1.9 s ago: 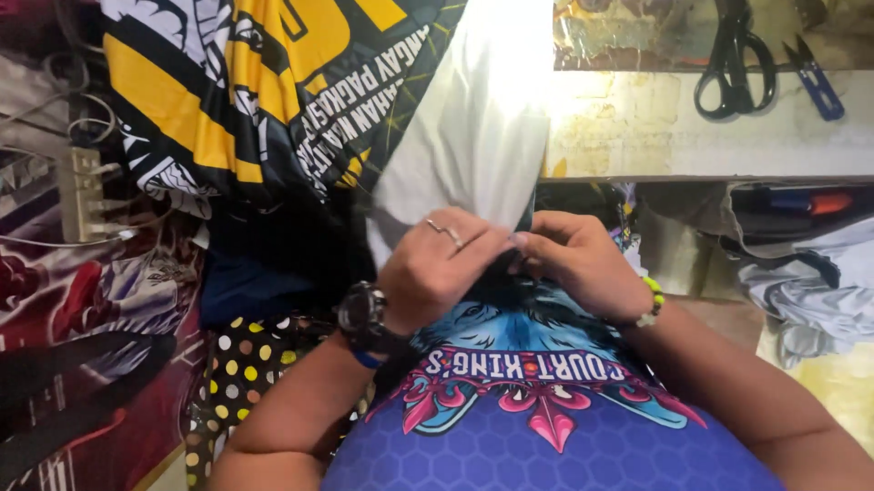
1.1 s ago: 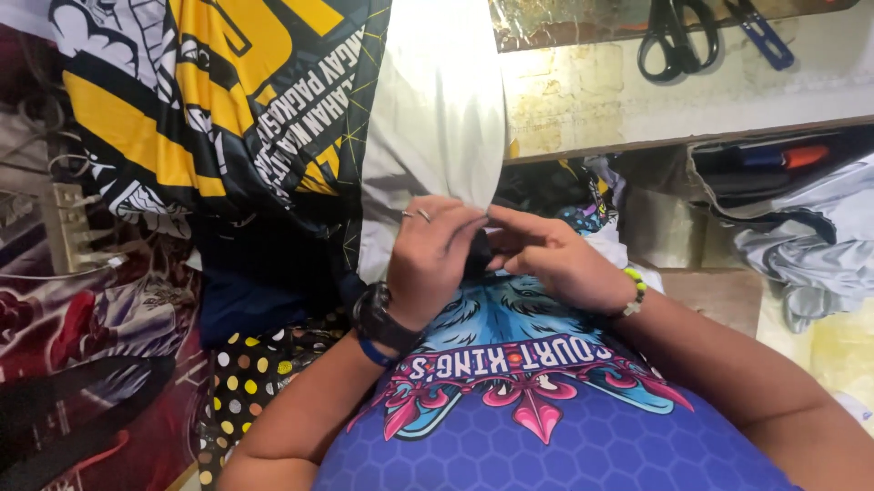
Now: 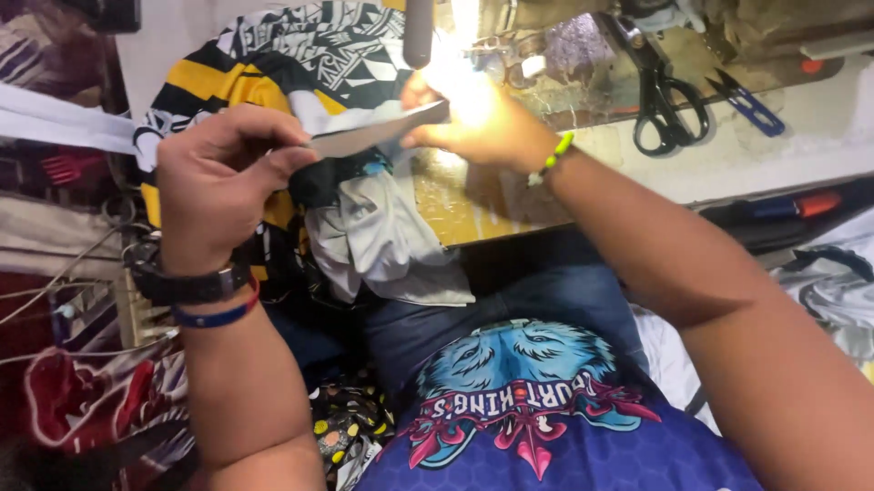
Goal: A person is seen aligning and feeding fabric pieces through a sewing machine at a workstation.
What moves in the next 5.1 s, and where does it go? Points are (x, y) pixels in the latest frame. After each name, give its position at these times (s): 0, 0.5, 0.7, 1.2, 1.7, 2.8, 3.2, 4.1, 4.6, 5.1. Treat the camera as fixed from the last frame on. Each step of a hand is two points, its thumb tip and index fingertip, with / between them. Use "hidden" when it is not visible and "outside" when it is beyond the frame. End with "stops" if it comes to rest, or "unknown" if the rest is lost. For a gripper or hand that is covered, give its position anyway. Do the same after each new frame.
black, yellow and white printed jersey: (314, 143) (290, 154) (281, 151) (296, 153) (276, 141) (310, 162) (321, 137) (322, 147) (302, 157) (291, 148)
left hand: (314, 147)/(299, 137) (327, 171)/(303, 149) (320, 171)/(320, 150) (236, 45)/(247, 38) (321, 132)/(321, 125) (439, 193)/(438, 193) (478, 151)/(482, 144) (484, 158)/(481, 150) (478, 147)/(476, 135) (440, 82)/(439, 77)
right hand: (404, 137)/(417, 105) (347, 168)/(347, 155) (347, 168)/(347, 159) (315, 216)/(319, 208) (410, 130)/(457, 125) (496, 193)/(478, 188) (523, 184)/(505, 183) (515, 199)/(501, 189) (504, 182)/(494, 175) (489, 110)/(476, 112)

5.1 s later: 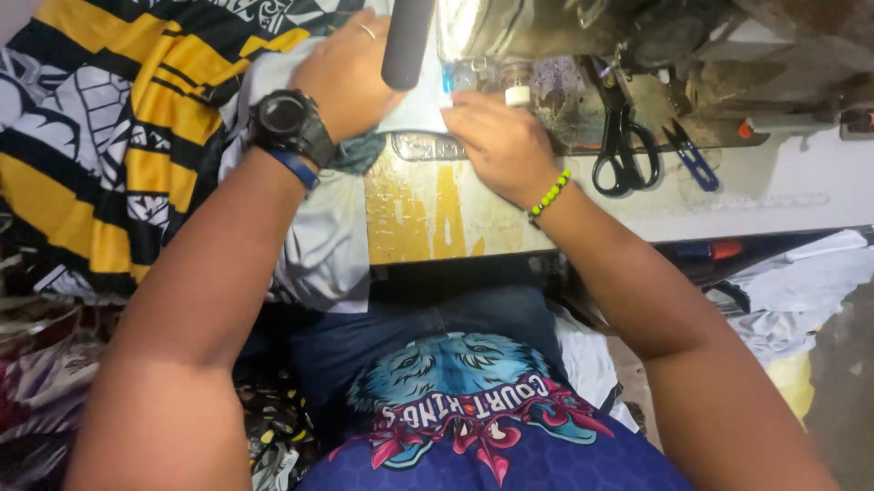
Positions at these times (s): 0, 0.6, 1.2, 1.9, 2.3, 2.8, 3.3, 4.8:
black, yellow and white printed jersey: (212, 136) (230, 174) (236, 157) (244, 148) (245, 154) (239, 129) (237, 114) (226, 126)
left hand: (404, 86)/(402, 78) (431, 237)/(433, 232) (430, 186)/(448, 169) (434, 196)/(452, 182) (441, 195)/(452, 184) (422, 153)/(448, 148) (417, 136)/(431, 138) (286, 2)/outside
right hand: (454, 127)/(440, 126) (436, 206)/(428, 207) (455, 238)/(436, 232) (460, 249)/(443, 239) (455, 248)/(438, 233) (447, 190)/(438, 182) (462, 160)/(449, 160) (461, 108)/(455, 94)

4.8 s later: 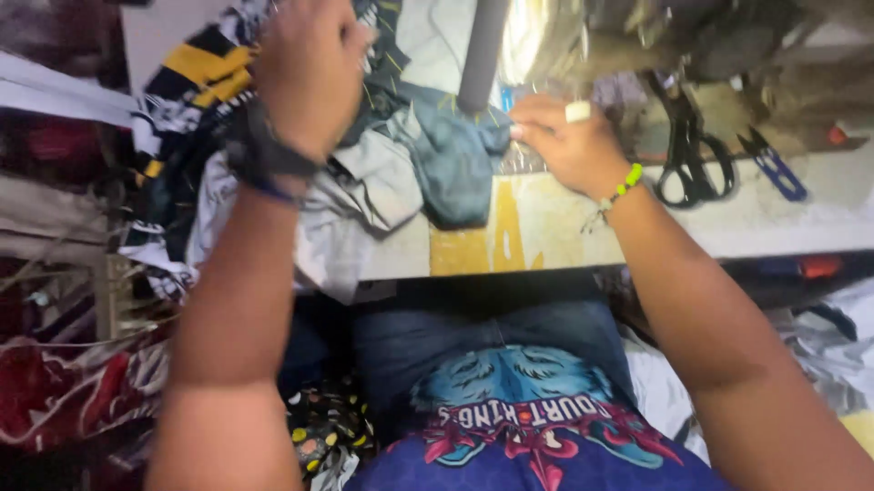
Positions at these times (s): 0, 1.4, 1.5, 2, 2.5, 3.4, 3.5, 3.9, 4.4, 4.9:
black, yellow and white printed jersey: (314, 150) (330, 152) (335, 146) (333, 149) (330, 151) (325, 144) (327, 142) (325, 142) (342, 175) (350, 201)
left hand: (368, 43)/(344, 39) (476, 155)/(464, 146) (478, 143)/(478, 113) (487, 170)/(483, 169) (478, 159)/(476, 161) (495, 157)/(503, 148) (495, 151)/(503, 139) (496, 138)/(498, 129) (451, 248)/(441, 238) (486, 298)/(468, 300)
right hand: (520, 126)/(514, 113) (487, 199)/(480, 184) (494, 203)/(483, 188) (503, 207)/(490, 196) (502, 211)/(491, 200) (502, 196)/(493, 185) (502, 188)/(494, 180) (517, 172)/(509, 170) (482, 318)/(475, 314) (520, 305)/(524, 314)

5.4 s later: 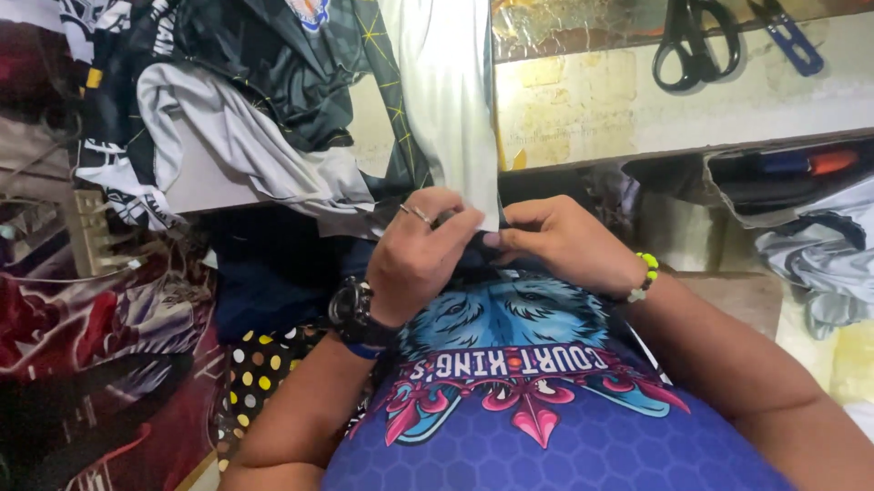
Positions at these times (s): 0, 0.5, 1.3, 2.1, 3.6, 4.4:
black, yellow and white printed jersey: (300, 102) (288, 110) (255, 48) outside (265, 32) (274, 37)
left hand: (481, 222)/(480, 219) (475, 239)/(480, 227) (371, 125)/(356, 129) outside (429, 96)/(428, 90) (476, 88)/(483, 78)
right hand: (498, 241)/(482, 239) (510, 241)/(491, 148) (443, 209)/(443, 202) (386, 23)/(398, 21) (478, 118)/(454, 107) (492, 147)/(474, 129)

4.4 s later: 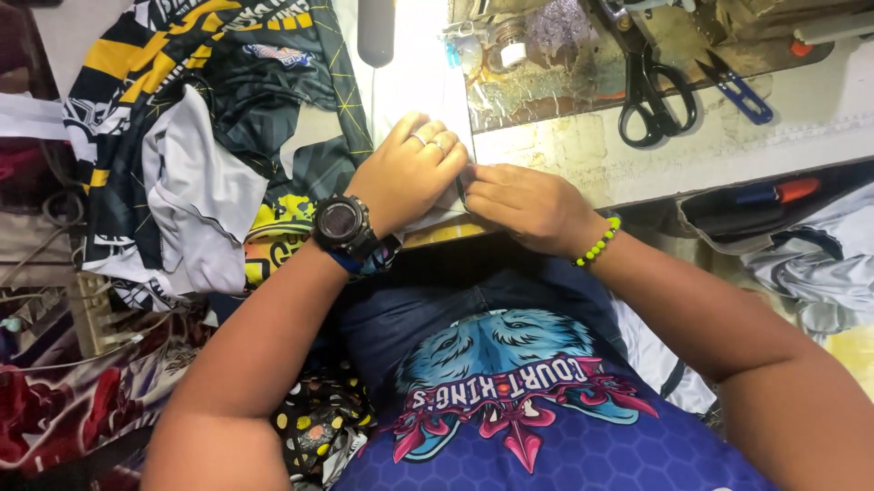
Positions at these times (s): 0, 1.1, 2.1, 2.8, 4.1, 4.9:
black, yellow and white printed jersey: (266, 136) (236, 137) (270, 120) (260, 140) (248, 130) (232, 107)
left hand: (457, 159)/(463, 149) (419, 68)/(425, 75) (429, 143)/(441, 136) (449, 184)/(466, 145) (454, 99)/(452, 97) (448, 89)/(448, 85)
right hand: (477, 217)/(458, 200) (459, 95)/(447, 104) (482, 191)/(476, 195) (488, 214)/(475, 200) (467, 89)/(451, 84) (607, 71)/(624, 55)

